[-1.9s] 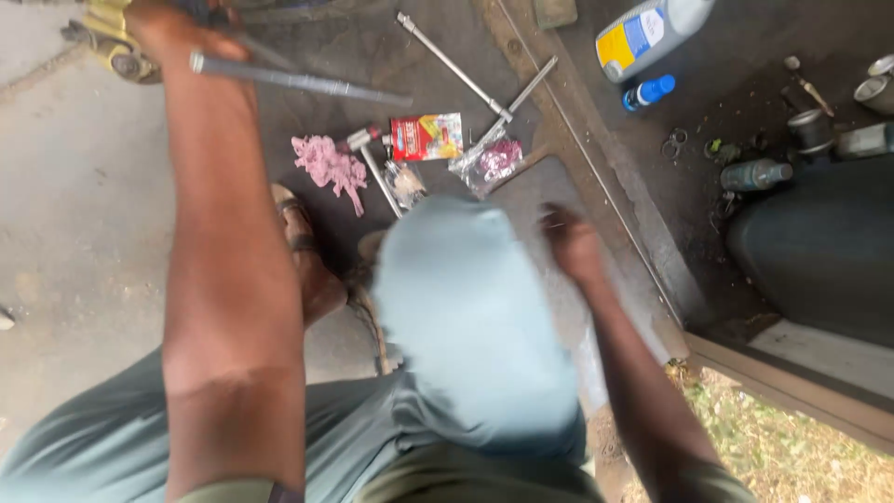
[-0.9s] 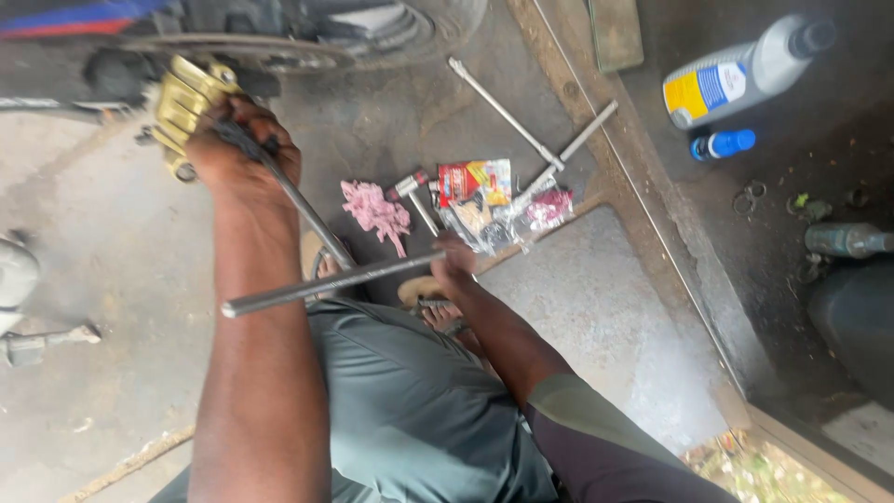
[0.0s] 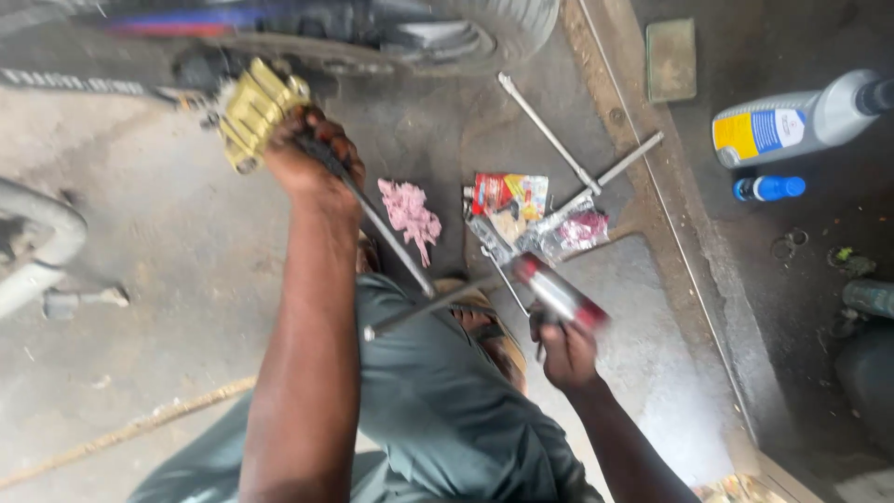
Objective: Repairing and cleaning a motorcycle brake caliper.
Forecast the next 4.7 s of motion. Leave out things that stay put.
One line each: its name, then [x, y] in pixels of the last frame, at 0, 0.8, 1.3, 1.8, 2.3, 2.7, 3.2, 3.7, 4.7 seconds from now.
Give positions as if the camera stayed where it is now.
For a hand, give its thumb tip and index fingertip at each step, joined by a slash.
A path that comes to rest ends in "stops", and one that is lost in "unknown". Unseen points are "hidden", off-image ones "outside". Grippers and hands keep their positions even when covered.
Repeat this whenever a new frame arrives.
gold brake caliper: [258, 110] [270, 112] [277, 127] [274, 112] [276, 114] [270, 111] [272, 122] [266, 117] [269, 105]
dark T-handle wrench: [401, 251] [410, 249] [404, 277] [400, 261] [414, 252] [421, 257] [423, 256] [426, 245] [433, 228]
red-faced mallet with metal handle: [559, 296] [486, 348] [485, 378] [501, 383] [517, 388] [523, 378] [607, 435] [595, 424] [528, 315]
black rag: [313, 145] [321, 148] [323, 175] [321, 160] [324, 154] [322, 148] [323, 156] [321, 147] [328, 134]
left hand: [298, 119]/[302, 119] [302, 112]/[305, 119] [304, 128]/[308, 137] [305, 117]/[312, 130] [303, 112]/[310, 128] [305, 105]/[311, 119] [304, 113]/[315, 129] [292, 103]/[308, 119] [297, 109]/[312, 115]
right hand: [548, 326]/[535, 309] [488, 345]/[498, 331] [483, 366]/[496, 336] unknown

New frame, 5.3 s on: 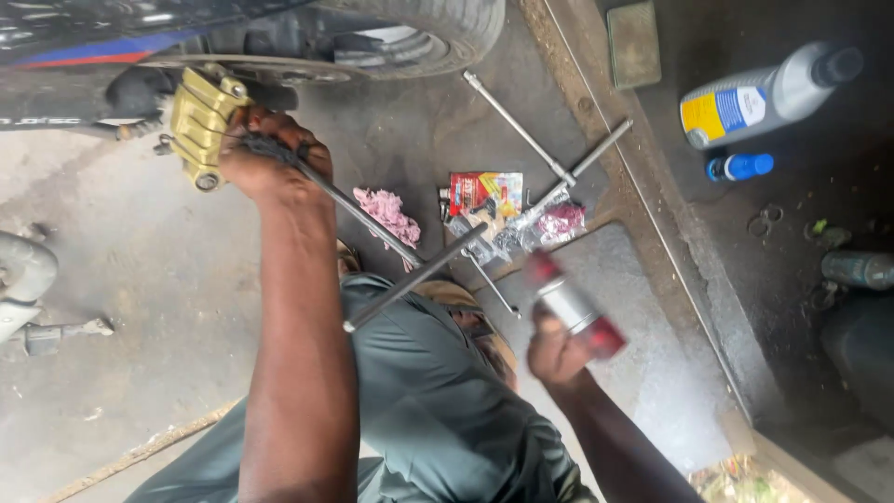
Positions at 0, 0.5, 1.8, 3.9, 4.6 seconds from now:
gold brake caliper: [203, 124] [205, 130] [232, 171] [71, 230] outside
dark T-handle wrench: [384, 233] [393, 231] [567, 286] hidden hidden
red-faced mallet with metal handle: [570, 307] [565, 338] [565, 338] hidden hidden
black rag: [268, 147] [275, 152] hidden [69, 289] [14, 333]
left hand: [241, 119]/[253, 124] [247, 119]/[251, 129] [211, 164]/[190, 161] outside/[49, 191] outside
right hand: [549, 307]/[558, 297] [449, 305]/[506, 241] [593, 296]/[590, 289] unknown

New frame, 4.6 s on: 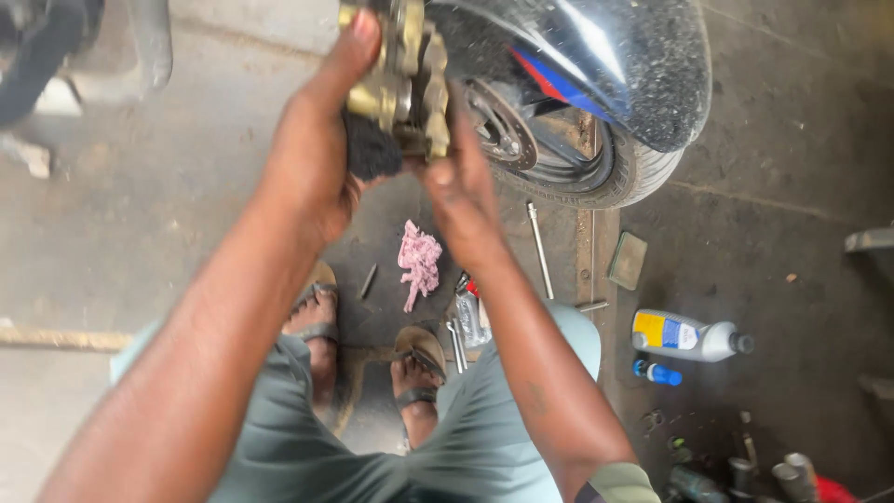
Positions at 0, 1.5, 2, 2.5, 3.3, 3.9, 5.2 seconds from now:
gold brake caliper: [400, 77] hidden hidden [405, 127] [350, 127] [363, 153] [345, 99]
black rag: [370, 147] hidden hidden [333, 137] [297, 196] [309, 217] [299, 174]

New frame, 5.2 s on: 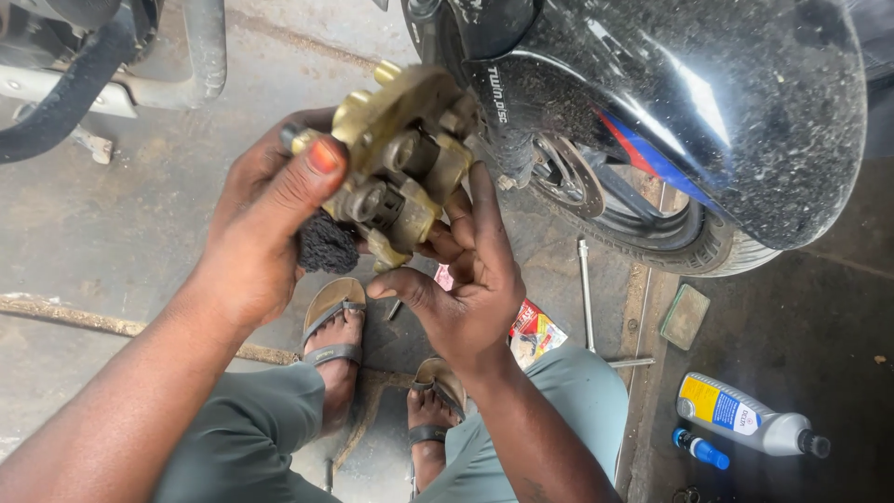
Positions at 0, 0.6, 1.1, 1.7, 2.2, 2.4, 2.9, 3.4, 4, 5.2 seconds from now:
gold brake caliper: [394, 156] [394, 147] [378, 144] [367, 145] [371, 155] [372, 154] [376, 159] [375, 160] [377, 149] [392, 165]
black rag: [328, 245] [331, 227] [326, 219] [314, 217] [319, 226] [320, 229] [322, 230] [319, 227] [323, 222] [336, 234]
left hand: [332, 153]/[364, 130] [314, 130]/[360, 125] [294, 123]/[351, 104] [270, 128]/[332, 95] [287, 132]/[342, 115] [291, 138]/[345, 135] [299, 139]/[343, 157] [299, 139]/[344, 144] [301, 131]/[347, 136] [357, 158]/[363, 148]
right hand: [381, 278]/[481, 168] [373, 265]/[453, 171] [363, 257]/[448, 160] [359, 258]/[432, 171] [362, 261]/[429, 176] [365, 260]/[431, 179] [370, 257]/[433, 181] [367, 258]/[430, 181] [365, 254]/[432, 174] [378, 259]/[450, 169]

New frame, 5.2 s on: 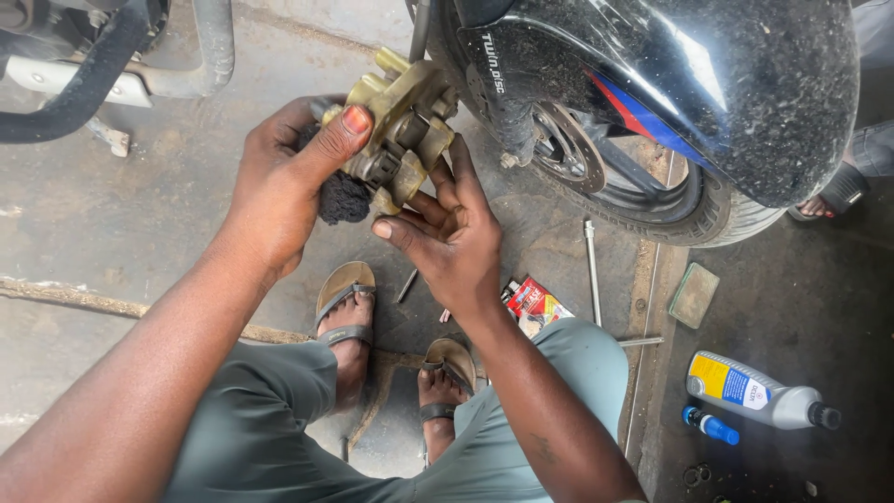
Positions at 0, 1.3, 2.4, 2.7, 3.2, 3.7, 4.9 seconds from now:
gold brake caliper: [395, 129] [465, 146] [448, 151] [448, 153] [443, 156] [440, 163] [449, 168]
black rag: [344, 198] [446, 254] [419, 259] stops
left hand: [358, 117]/[366, 113] [424, 139]/[487, 186] [416, 140]/[463, 193] [422, 136]/[461, 193] [419, 144]/[455, 197] [430, 154]/[447, 194] [428, 162]/[430, 184]
right hand: [386, 223]/[454, 133] [524, 193]/[530, 153] [497, 218]/[492, 186] [490, 223]/[485, 198] [484, 230]/[489, 192] [476, 236]/[480, 202] [471, 238]/[479, 200]

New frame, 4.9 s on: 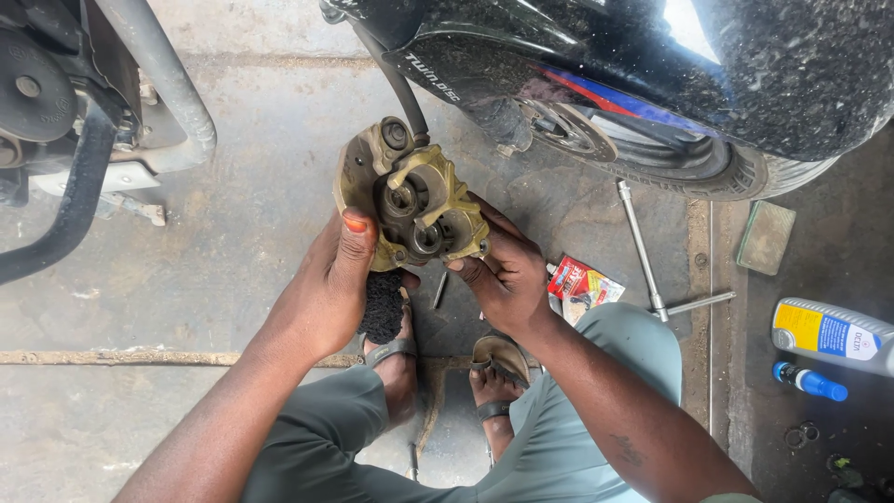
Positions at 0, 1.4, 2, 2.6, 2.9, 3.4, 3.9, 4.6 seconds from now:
gold brake caliper: [408, 196] [407, 195] [408, 198] [405, 203] [402, 202] [398, 200] [400, 204] [391, 221]
black rag: [383, 306] [379, 309] [379, 307] [374, 311] [373, 311] [369, 319] [373, 322] [362, 321]
left hand: [357, 217]/[397, 212] [365, 213]/[366, 183] [364, 215]/[366, 186] [362, 221]/[371, 202] [359, 216]/[377, 202] [323, 212]/[404, 228] [340, 217]/[387, 219] [356, 244]/[401, 234]
right hand: [451, 259]/[454, 215] [447, 262]/[447, 231] [445, 261]/[444, 233] [439, 264]/[441, 233] [438, 265]/[442, 231] [436, 273]/[446, 226] [435, 274]/[444, 234] [439, 272]/[450, 223]

